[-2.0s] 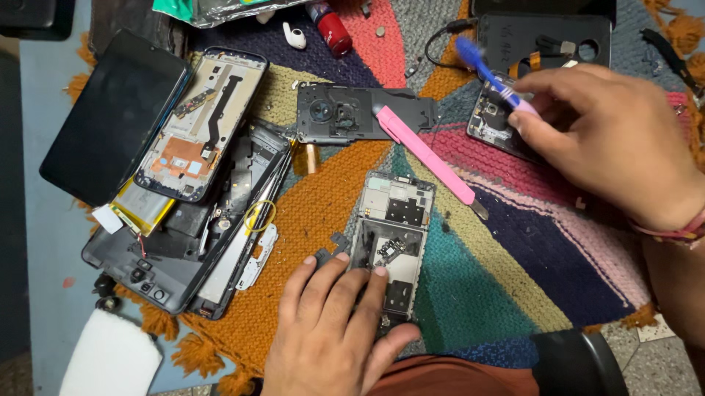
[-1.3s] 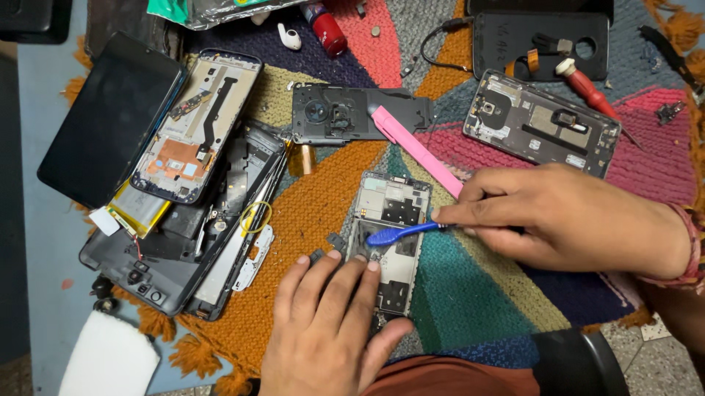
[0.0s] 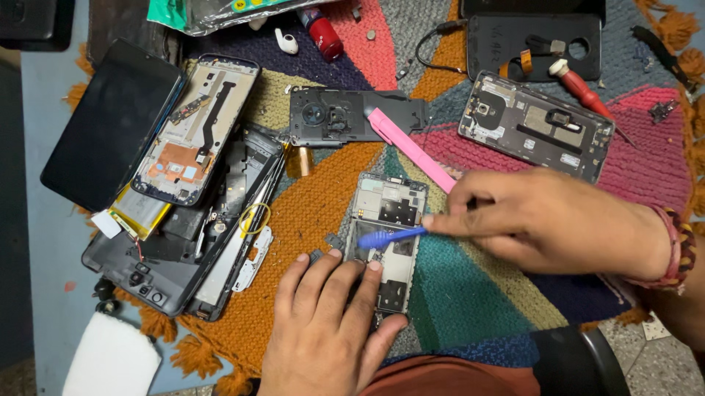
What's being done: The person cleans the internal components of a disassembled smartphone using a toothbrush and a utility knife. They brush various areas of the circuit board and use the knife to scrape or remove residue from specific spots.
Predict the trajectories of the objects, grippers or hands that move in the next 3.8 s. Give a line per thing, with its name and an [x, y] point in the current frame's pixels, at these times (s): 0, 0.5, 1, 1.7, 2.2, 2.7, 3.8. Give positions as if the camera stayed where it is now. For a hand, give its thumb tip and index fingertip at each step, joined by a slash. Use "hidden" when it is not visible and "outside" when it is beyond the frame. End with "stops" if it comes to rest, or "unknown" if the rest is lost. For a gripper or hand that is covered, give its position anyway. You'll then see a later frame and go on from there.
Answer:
blue toothbrush: [404, 233] [405, 228] [406, 228] [407, 249] [408, 250] [406, 229] [403, 240]
right hand: [469, 242]/[422, 231] [475, 237]/[432, 226] [475, 235]/[429, 225] [474, 250]/[431, 245] [475, 248]/[431, 244] [478, 235]/[430, 225] [469, 245]/[427, 234]

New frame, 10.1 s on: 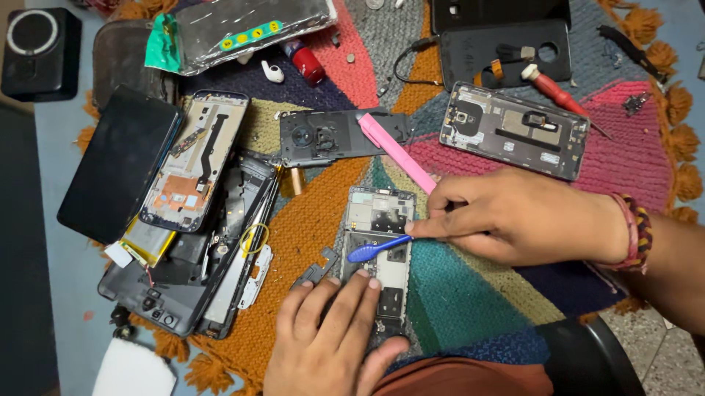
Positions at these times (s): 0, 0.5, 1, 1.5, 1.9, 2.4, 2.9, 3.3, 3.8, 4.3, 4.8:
blue toothbrush: [392, 244] [389, 244] [390, 244] [401, 253] [402, 245] [404, 256] [402, 254] [407, 257] [407, 257] [404, 252] [407, 259]
right hand: [454, 243]/[412, 236] [452, 243]/[410, 236] [451, 243]/[411, 236] [457, 247]/[426, 247] [466, 242]/[421, 236] [462, 253]/[427, 249] [466, 247]/[422, 243] [463, 249]/[423, 249] [466, 253]/[428, 249] [465, 248]/[425, 242] [467, 253]/[425, 251]

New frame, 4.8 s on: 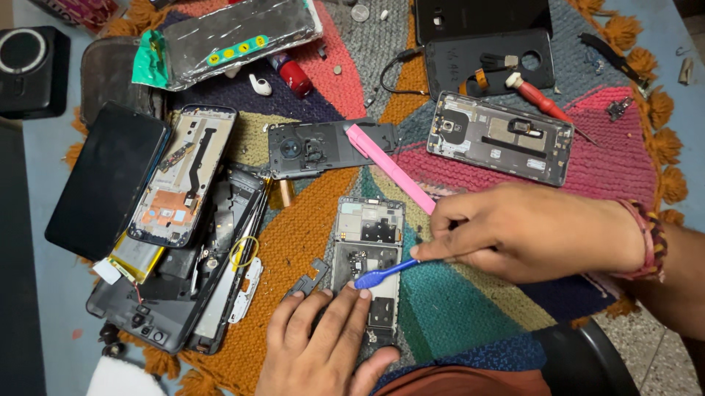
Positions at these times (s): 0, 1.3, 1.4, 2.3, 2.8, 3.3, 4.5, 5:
blue toothbrush: [398, 268] [394, 259] [395, 262] [397, 266] [394, 250] [390, 243] [394, 264] [392, 260]
right hand: [457, 261]/[415, 260] [454, 254]/[410, 249] [456, 255]/[415, 253] [457, 259]/[418, 258] [460, 248]/[411, 243] [458, 243]/[411, 235] [455, 258]/[412, 258] [448, 255]/[410, 249]

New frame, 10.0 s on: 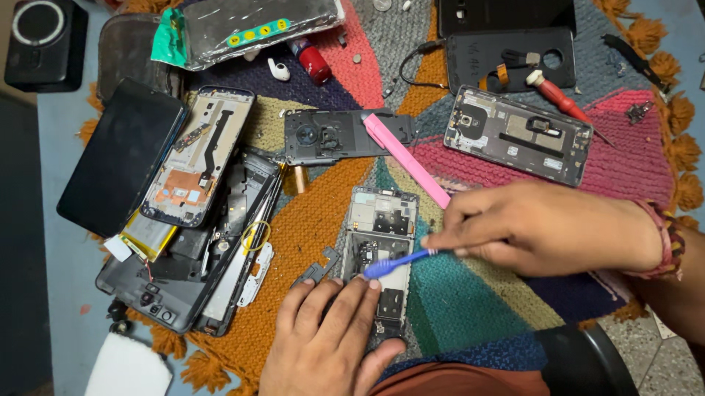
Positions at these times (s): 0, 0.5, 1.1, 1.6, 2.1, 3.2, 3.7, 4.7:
blue toothbrush: [410, 259] [408, 259] [402, 240] [406, 256] [408, 261] [406, 261] [406, 261] [404, 242]
right hand: [474, 255]/[431, 249] [465, 258]/[424, 251] [459, 244]/[423, 234] [465, 254]/[424, 249] [460, 260]/[422, 252] [459, 260]/[420, 251] [463, 260]/[422, 253] [463, 247]/[426, 238]

